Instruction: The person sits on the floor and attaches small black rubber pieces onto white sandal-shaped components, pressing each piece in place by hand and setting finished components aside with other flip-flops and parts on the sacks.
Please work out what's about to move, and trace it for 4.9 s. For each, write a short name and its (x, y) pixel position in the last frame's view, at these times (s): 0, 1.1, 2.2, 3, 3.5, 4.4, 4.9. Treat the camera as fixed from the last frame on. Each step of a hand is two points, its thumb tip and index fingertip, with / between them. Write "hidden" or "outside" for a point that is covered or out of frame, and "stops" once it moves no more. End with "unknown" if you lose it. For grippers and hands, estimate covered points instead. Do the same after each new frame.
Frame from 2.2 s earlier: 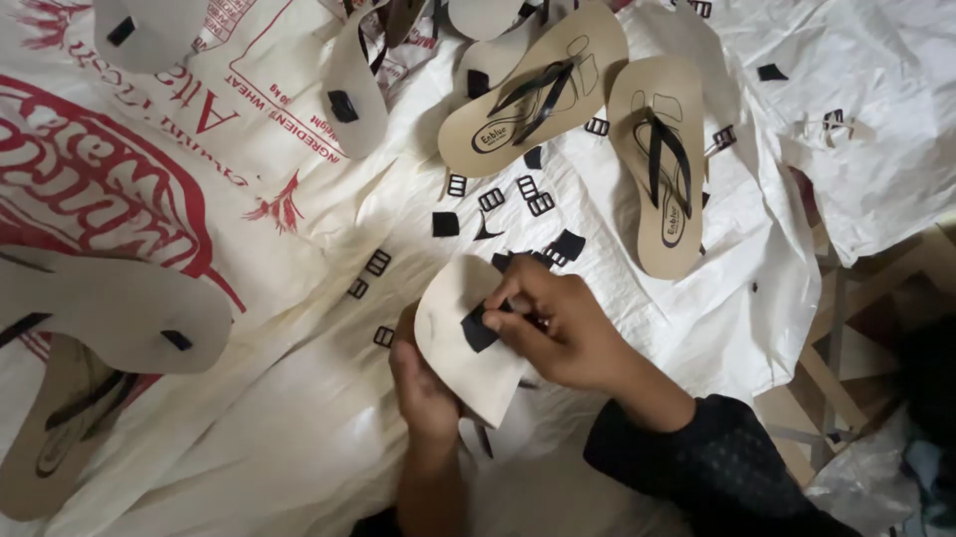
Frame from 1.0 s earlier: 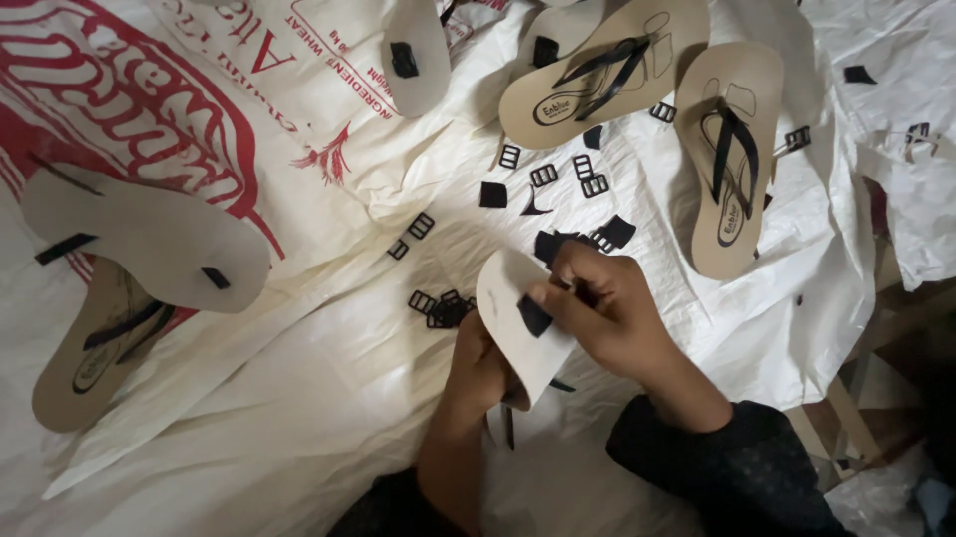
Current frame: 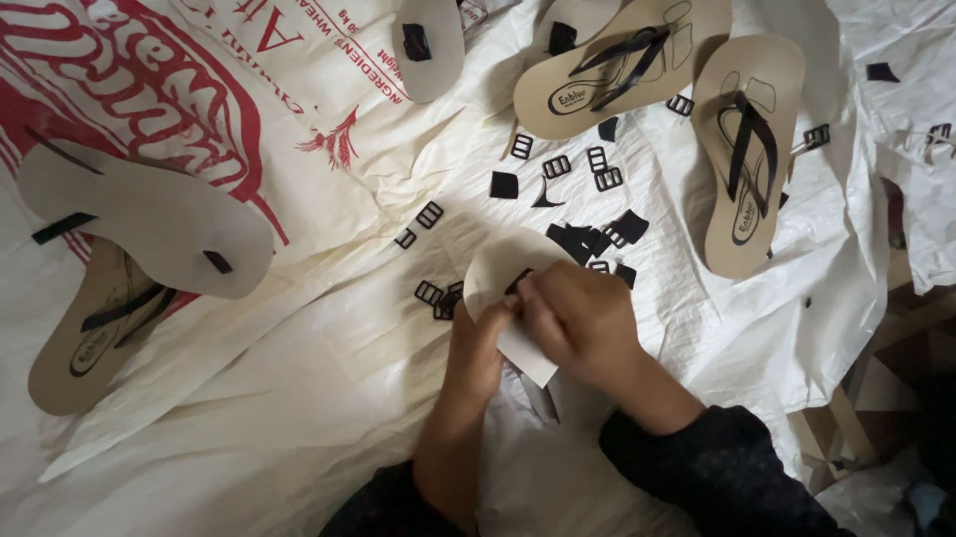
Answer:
beige flip-flop with white underside: (511, 306) (521, 326) (519, 323) (519, 327) (531, 325) (518, 325) (522, 325)
small black rubber patch: (518, 288) (518, 302) (518, 304) (514, 303) (524, 302) (514, 310) (524, 316)
left hand: (506, 304)/(521, 293) (494, 288)/(511, 273) (512, 301)/(518, 272) (515, 303)/(514, 288) (513, 299)/(521, 290) (502, 288)/(510, 276) (519, 300)/(522, 293)
right hand: (526, 291)/(536, 300) (543, 292)/(519, 269) (532, 290)/(543, 296) (535, 311)/(543, 301) (540, 301)/(551, 283) (529, 321)/(532, 302) (535, 317)/(527, 309)

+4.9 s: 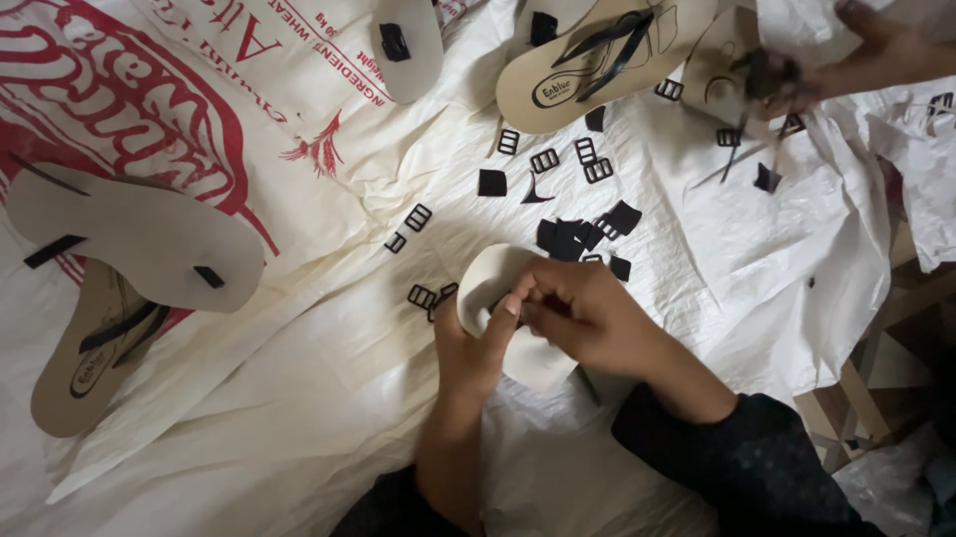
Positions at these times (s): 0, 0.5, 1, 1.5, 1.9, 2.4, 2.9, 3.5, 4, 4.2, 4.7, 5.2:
beige flip-flop with white underside: (515, 325) (540, 347) (552, 350) (548, 349) (552, 356) (528, 342) (543, 343) (536, 343) (569, 307) (573, 304) (587, 291) (573, 260)
left hand: (511, 300)/(515, 293) (509, 303)/(525, 296) (517, 306)/(531, 294) (507, 304)/(523, 292) (512, 318)/(526, 285) (489, 301)/(504, 294) (515, 318)/(513, 310) (502, 310)/(513, 321) (504, 304)/(516, 294) (502, 306)/(514, 292) (504, 335)/(497, 255) (513, 321)/(507, 295)
right hand: (526, 317)/(519, 309) (530, 314)/(529, 312) (528, 316)/(526, 321) (521, 302)/(517, 311) (520, 321)/(515, 323) (513, 303)/(520, 311) (522, 305)/(529, 308) (521, 309)/(527, 304) (513, 297)/(517, 289) (514, 309)/(522, 303) (520, 325)/(536, 312) (517, 304)/(526, 291)

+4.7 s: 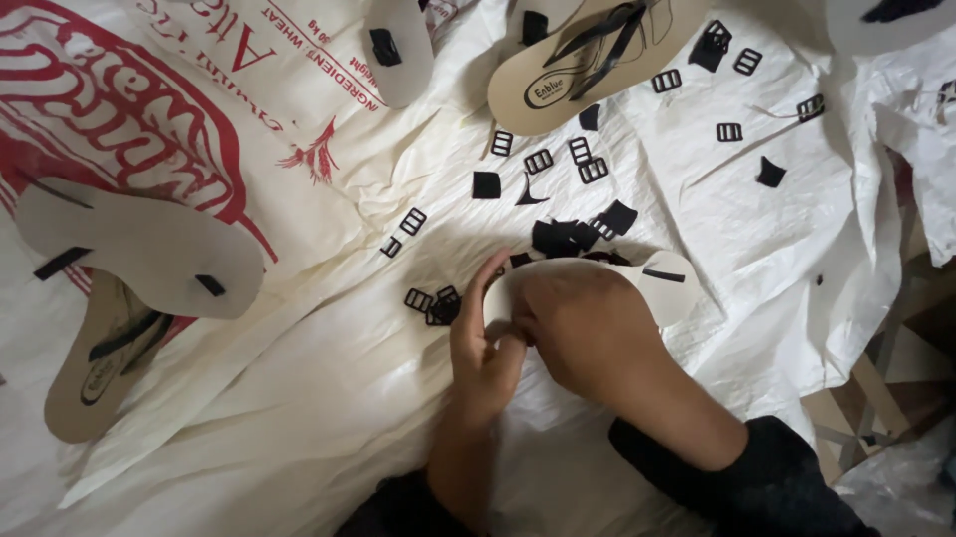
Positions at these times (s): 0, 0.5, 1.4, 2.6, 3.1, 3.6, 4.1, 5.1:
beige flip-flop with white underside: (590, 291) (575, 260) (565, 273) (556, 261) (539, 274) (536, 263) (538, 262) (549, 274)
small black rubber patch: hidden hidden (508, 301) (498, 289) (484, 298) (489, 295) (487, 292) (558, 266)
left hand: (508, 336)/(500, 256) (517, 321)/(511, 295) (516, 304)/(507, 273) (495, 292)/(493, 278) (486, 298)/(485, 288) (492, 292)/(480, 272) (488, 286)/(476, 264) (456, 307)/(445, 263)
right hand: (523, 326)/(539, 312) (518, 305)/(527, 292) (532, 290)/(516, 276) (514, 304)/(500, 272) (493, 321)/(482, 253) (493, 355)/(488, 234) (520, 332)/(487, 235) (536, 272)/(550, 208)

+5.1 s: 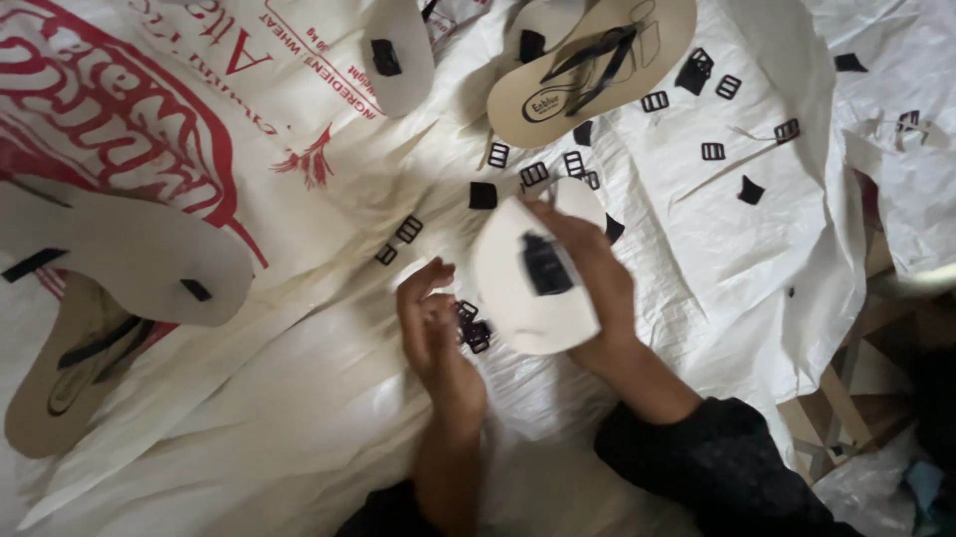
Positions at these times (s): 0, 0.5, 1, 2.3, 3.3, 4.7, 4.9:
beige flip-flop with white underside: (538, 276) (601, 232) (520, 192) (478, 287) (502, 285) (483, 269) (470, 269)
left hand: (444, 310)/(432, 266) (472, 294)/(460, 265) (486, 289)/(418, 260) (486, 318)/(356, 276) (482, 332)/(468, 275) (512, 311)/(457, 262) (498, 297)/(452, 254)
right hand: (525, 275)/(540, 211) (626, 241)/(609, 217) (515, 281)/(515, 241) (572, 332)/(522, 310) (584, 330)/(538, 325) (572, 292)/(549, 234) (518, 320)/(476, 282)

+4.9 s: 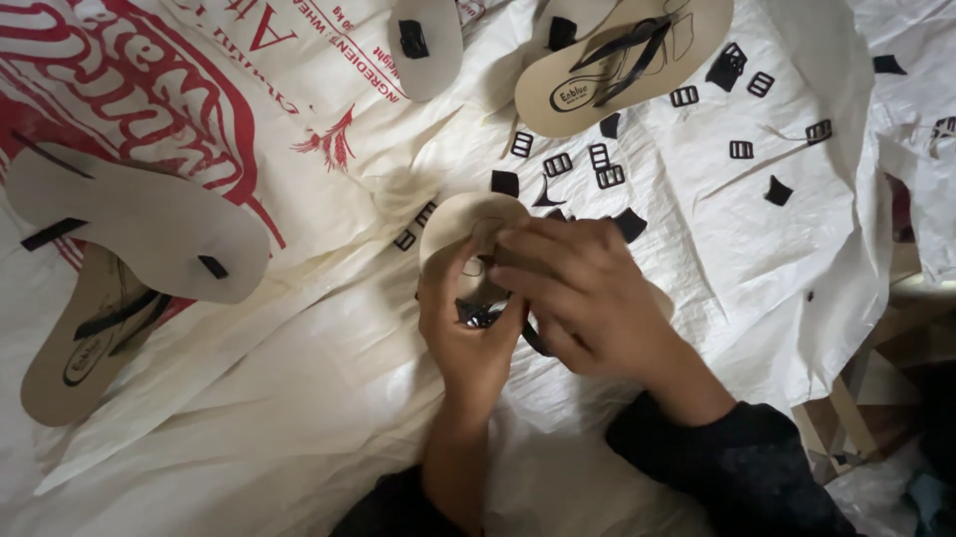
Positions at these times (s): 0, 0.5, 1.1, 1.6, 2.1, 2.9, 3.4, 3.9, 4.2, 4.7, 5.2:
beige flip-flop with white underside: (493, 257) (501, 274) (503, 285) (504, 285) (503, 290) (520, 242) (471, 230) (500, 208) (518, 193) (503, 218) (471, 113)
left hand: (518, 287)/(475, 240) (517, 303)/(490, 263) (537, 310)/(502, 291) (546, 307)/(514, 280) (529, 311)/(507, 283) (559, 308)/(517, 249) (497, 281)/(484, 262) (460, 292)/(456, 245) (453, 291)/(481, 256) (445, 302)/(482, 278) (468, 290)/(488, 262)
right hand: (540, 309)/(501, 269) (541, 293)/(502, 265) (546, 287)/(521, 262) (526, 300)/(516, 264) (523, 300)/(513, 262) (571, 240)/(553, 216) (524, 261)/(532, 217) (547, 248)/(543, 213) (563, 251)/(565, 197) (542, 291)/(536, 227) (509, 272)/(501, 248)

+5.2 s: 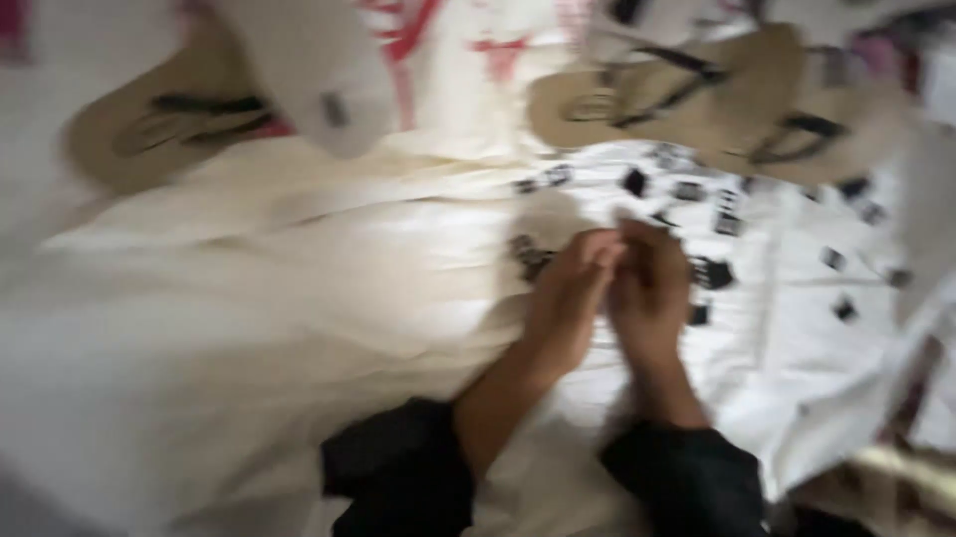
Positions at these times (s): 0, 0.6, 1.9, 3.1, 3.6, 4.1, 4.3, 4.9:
beige flip-flop with white underside: (306, 67) (306, 67) (438, 1) (682, 243) (615, 253) (581, 247) (608, 275) (684, 376)
left hand: (605, 253)/(617, 238) (652, 287)/(656, 261) (499, 115)/(407, 62) (633, 336)/(615, 313) (610, 321)/(599, 318) (601, 322)/(589, 316) (597, 324)/(541, 269) (636, 369)/(642, 337)
right hand: (629, 257)/(630, 231) (619, 264)/(638, 228) (687, 285)/(696, 278) (676, 331)/(707, 298) (657, 304)/(663, 268) (634, 307)/(634, 285) (633, 303)/(644, 287) (628, 327)/(642, 302)

